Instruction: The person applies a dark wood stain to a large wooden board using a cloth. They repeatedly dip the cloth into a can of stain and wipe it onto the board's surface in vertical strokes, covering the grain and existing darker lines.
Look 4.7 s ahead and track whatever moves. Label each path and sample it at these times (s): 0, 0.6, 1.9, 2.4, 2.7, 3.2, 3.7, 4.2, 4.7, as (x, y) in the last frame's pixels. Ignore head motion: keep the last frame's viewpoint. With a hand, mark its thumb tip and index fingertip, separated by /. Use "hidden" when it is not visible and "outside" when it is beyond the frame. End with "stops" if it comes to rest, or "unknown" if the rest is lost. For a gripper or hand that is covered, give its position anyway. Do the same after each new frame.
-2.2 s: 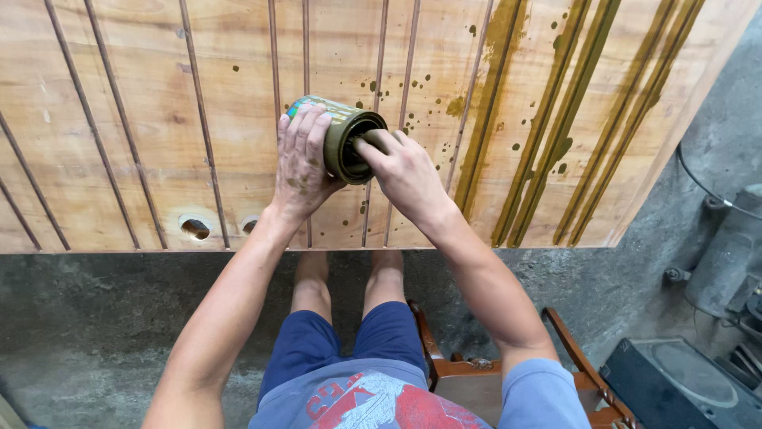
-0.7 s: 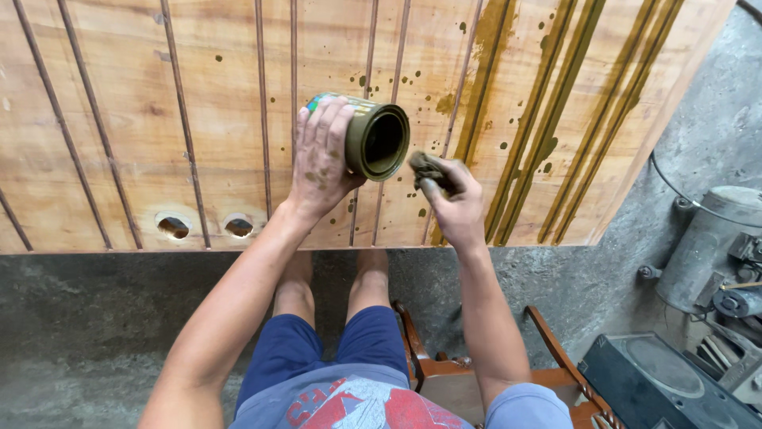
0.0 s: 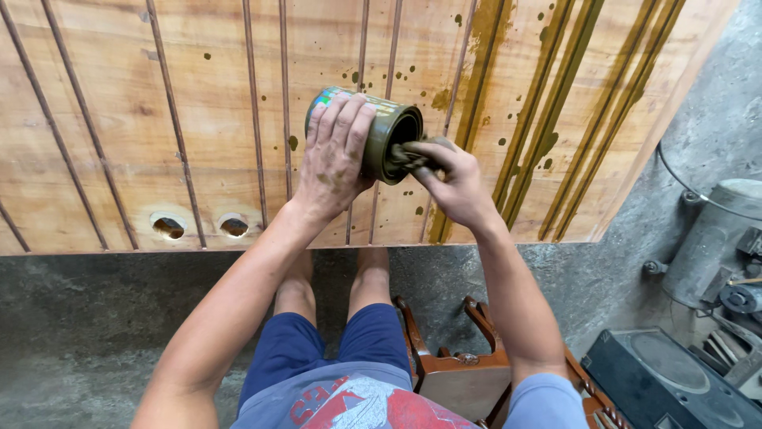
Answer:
open metal can of wood stain: (371, 136) (365, 110) (286, 97) (283, 90) (284, 105) (322, 124) (322, 187) (326, 205) (321, 215)
stain-soaked cloth: (410, 156) (453, 152) (462, 22) (449, 92) (442, 130) (430, 187) (422, 195) (415, 211) (415, 233)
left hand: (380, 166)/(369, 105) (386, 144)/(337, 79) (322, 132)/(249, 71) (321, 121)/(239, 59) (320, 131)/(248, 67) (347, 152)/(290, 93) (339, 211)/(300, 157) (342, 226)/(305, 183) (338, 233)/(300, 194)
right hand: (416, 171)/(408, 146) (449, 155)/(455, 136) (468, 17)/(472, 9) outside outside (428, 188)/(432, 181) (429, 198)/(435, 192) (415, 213)/(423, 203) (414, 224)/(420, 216)

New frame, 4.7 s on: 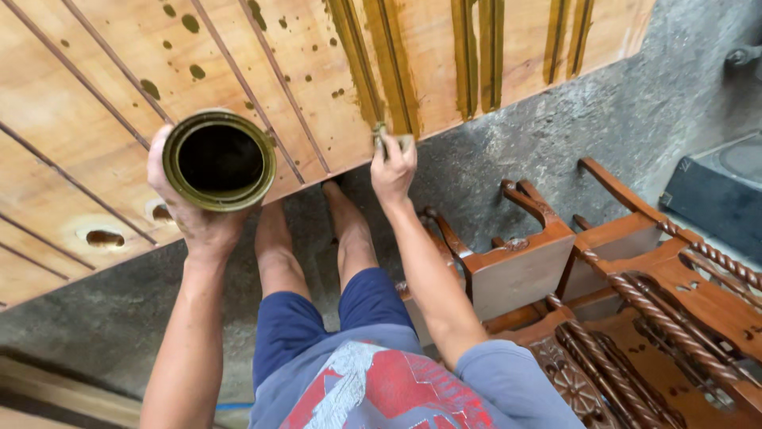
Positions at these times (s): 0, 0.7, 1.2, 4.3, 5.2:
open metal can of wood stain: (219, 160) (197, 143) (206, 157) (163, 119) (38, 133)
stain-soaked cloth: (381, 135) (387, 146) (372, 116) hidden (118, 67)
left hand: (262, 173)/(163, 144) (249, 168)/(142, 132) (253, 185)/(151, 147) (234, 116)/(108, 142) (126, 147)/outside
right hand: (376, 123)/(377, 111) (378, 130)/(380, 123) (372, 131)/(375, 120) outside (141, 84)/(109, 50)

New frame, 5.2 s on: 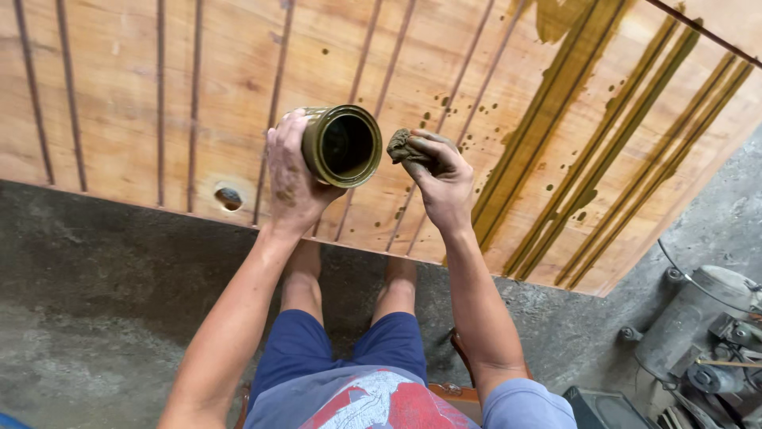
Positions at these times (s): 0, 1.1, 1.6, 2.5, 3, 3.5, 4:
open metal can of wood stain: (338, 145) (334, 146) (364, 146) (330, 116) (318, 62) (298, 61) (295, 49)
stain-soaked cloth: (405, 148) (395, 168) (443, 179) (467, 139) (454, 176) (482, 111) (514, 41)
left hand: (356, 177)/(302, 120) (342, 182)/(311, 112) (369, 176)/(340, 111) (341, 147)/(305, 75) (328, 101)/(286, 17) (314, 99)/(263, 8) (316, 90)/outside
right hand: (407, 161)/(411, 140) (403, 177)/(405, 155) (443, 187)/(452, 170) (464, 140)/(474, 124) (453, 180)/(458, 162) unknown

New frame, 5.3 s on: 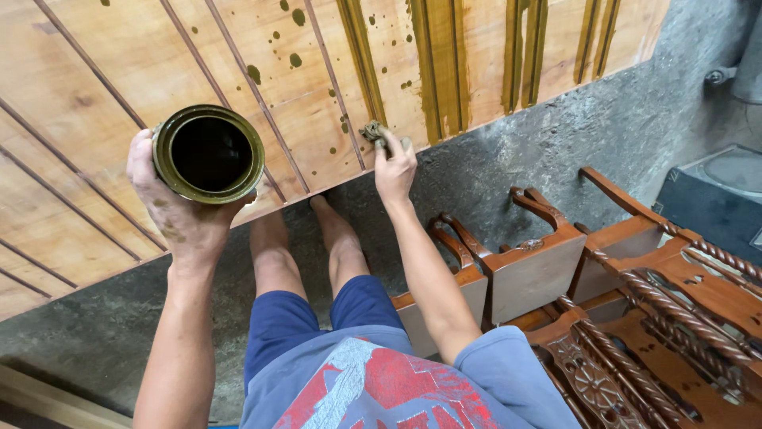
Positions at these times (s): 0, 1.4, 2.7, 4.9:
open metal can of wood stain: (208, 154) (226, 125) (232, 144) (46, 74)
stain-soaked cloth: (374, 133) (369, 145) (377, 132) outside
left hand: (257, 186)/(152, 147) (256, 155)/(172, 95) (266, 167)/(176, 130) (111, 99)/outside
right hand: (379, 146)/(384, 130) (373, 148)/(375, 138) (375, 139)/(375, 122) outside

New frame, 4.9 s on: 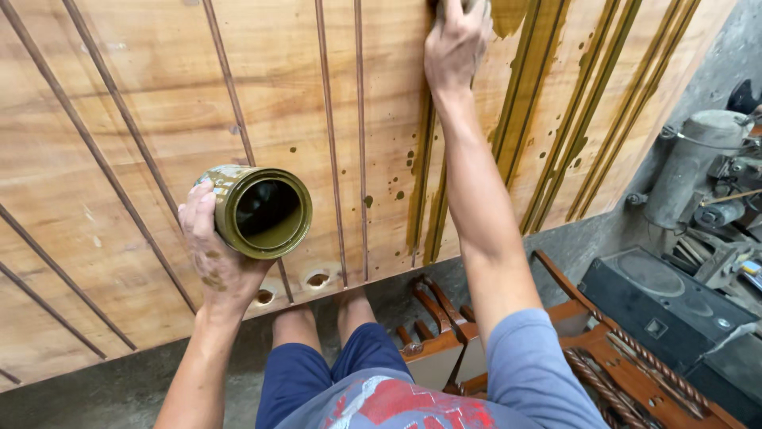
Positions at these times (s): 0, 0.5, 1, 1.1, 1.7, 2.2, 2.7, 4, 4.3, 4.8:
open metal can of wood stain: (258, 211) (253, 215) (269, 214) (275, 214) (304, 252) (327, 257) (335, 264) (258, 234) (238, 235) (288, 248)
stain-soaked cloth: (438, 6) (434, 28) (431, 48) (430, 52) (408, 162) (403, 243) (404, 261) (417, 66) (412, 93) (406, 135)
left hand: (283, 223)/(208, 195) (277, 231)/(202, 199) (293, 232)/(220, 198) (297, 232)/(227, 198) (317, 259)/(279, 238) (339, 273)/(303, 259) (346, 276)/(314, 267) (291, 251)/(213, 223) (274, 250)/(188, 217) (315, 264)/(258, 240)
right hand: (443, 2)/(446, 5) outside (447, 23)/(458, 14) (437, 65)/(439, 53) (411, 177)/(415, 157) (402, 253)/(405, 244) (401, 250)/(403, 244) (420, 74)/(423, 63) unknown

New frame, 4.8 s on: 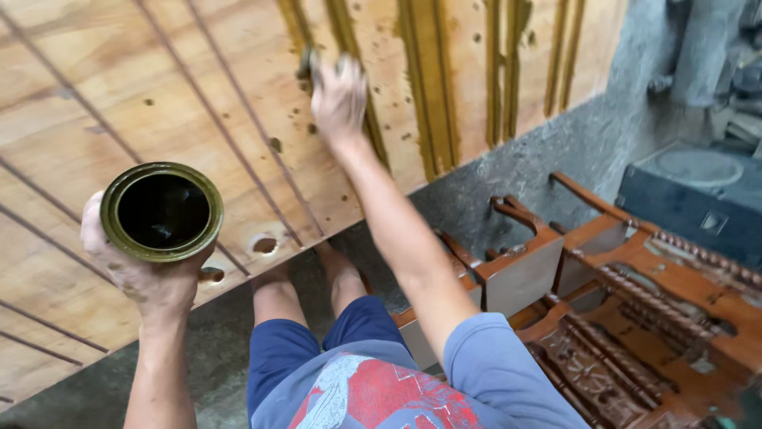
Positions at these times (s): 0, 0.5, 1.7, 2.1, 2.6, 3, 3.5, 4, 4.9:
open metal can of wood stain: (162, 212) (293, 300) (312, 406) (338, 427) (382, 418) (414, 399) (412, 402) (324, 356) (85, 280)
stain-soaked cloth: (308, 68) (408, 246) (547, 397) (513, 385) (503, 398) (446, 404) (450, 379) (385, 313) (273, 79)
left hand: (215, 226)/(105, 208) (323, 314)/(263, 307) (327, 408)/(277, 425) (347, 417)/outside (379, 411)/outside (400, 395)/(412, 427) (405, 397)/(401, 428) (333, 359)/(275, 372) (141, 280)/(3, 279)
right hand: (322, 76)/(315, 56) (408, 245)/(407, 236) (558, 404)/(565, 380) (527, 392)/(520, 369) (507, 408)/(504, 382) (450, 400)/(445, 400) (462, 380)/(452, 368) (386, 320)/(379, 293) (291, 99)/(276, 77)

